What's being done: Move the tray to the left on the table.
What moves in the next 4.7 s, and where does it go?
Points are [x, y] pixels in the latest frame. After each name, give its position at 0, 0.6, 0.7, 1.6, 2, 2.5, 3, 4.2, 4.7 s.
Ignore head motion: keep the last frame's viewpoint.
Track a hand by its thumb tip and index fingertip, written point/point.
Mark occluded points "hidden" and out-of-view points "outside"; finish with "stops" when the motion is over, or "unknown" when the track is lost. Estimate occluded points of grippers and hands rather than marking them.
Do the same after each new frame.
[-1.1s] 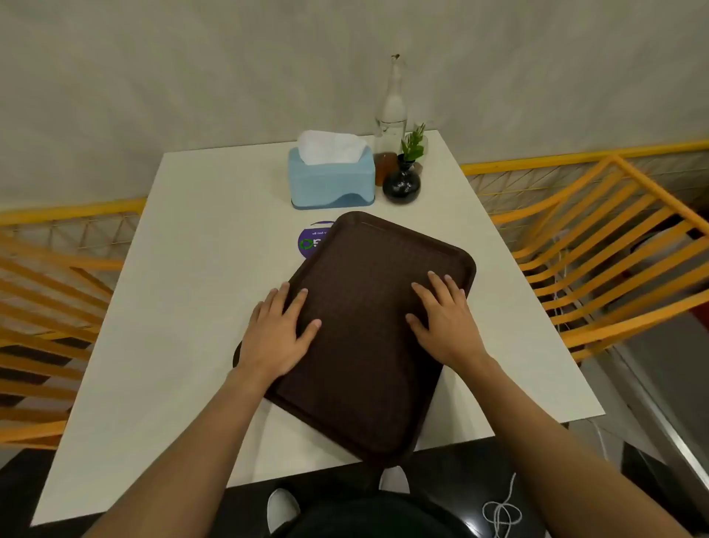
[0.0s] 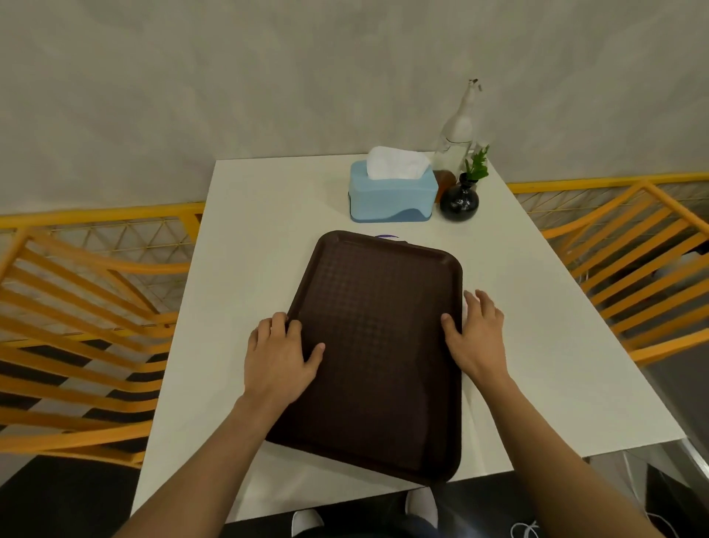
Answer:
dark brown plastic tray: [374, 344] [360, 337] [355, 332] [287, 320] [285, 321] [288, 341] [284, 329] [274, 320] [274, 320]
left hand: [319, 345]/[296, 335] [289, 326]/[275, 295] [283, 325]/[267, 295] [211, 326]/[189, 299] [214, 331]/[187, 301] [216, 354]/[183, 322] [216, 344]/[184, 312] [215, 312]/[189, 283] [341, 222]/[311, 192]
right hand: [446, 316]/[468, 295] [435, 316]/[441, 297] [427, 308]/[434, 288] [348, 288]/[360, 269] [330, 316]/[358, 285] [336, 337]/[366, 301] [331, 329]/[362, 294] [351, 302]/[381, 276] [418, 209]/[434, 186]

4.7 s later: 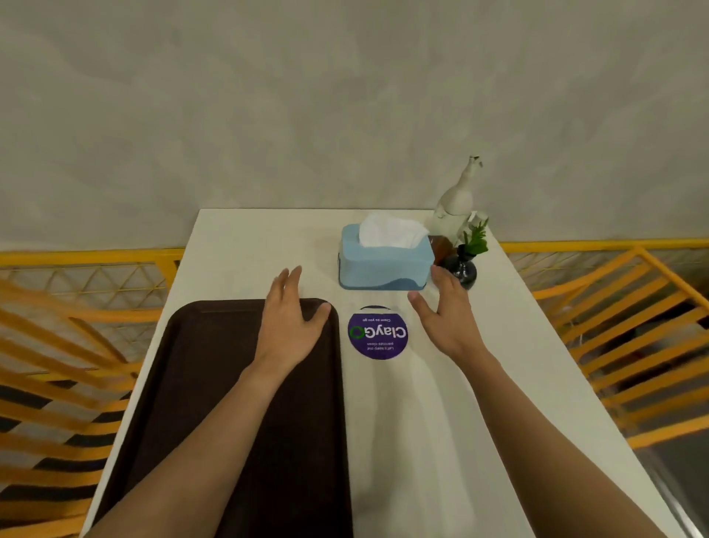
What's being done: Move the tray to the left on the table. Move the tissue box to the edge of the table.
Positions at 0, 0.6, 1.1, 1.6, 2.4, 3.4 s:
light blue tissue box: [385, 256] [386, 254] [383, 254] [350, 243] [223, 218] [232, 207]
left hand: [326, 304]/[295, 266] [381, 272]/[332, 241] [374, 270]/[347, 244] [338, 257]/[311, 231] [198, 231]/[174, 203] [214, 215]/[192, 193]
right hand: [412, 291]/[430, 265] [409, 275]/[435, 251] [407, 273]/[421, 253] [377, 260]/[390, 242] [246, 230]/[269, 213] [245, 220]/[264, 204]

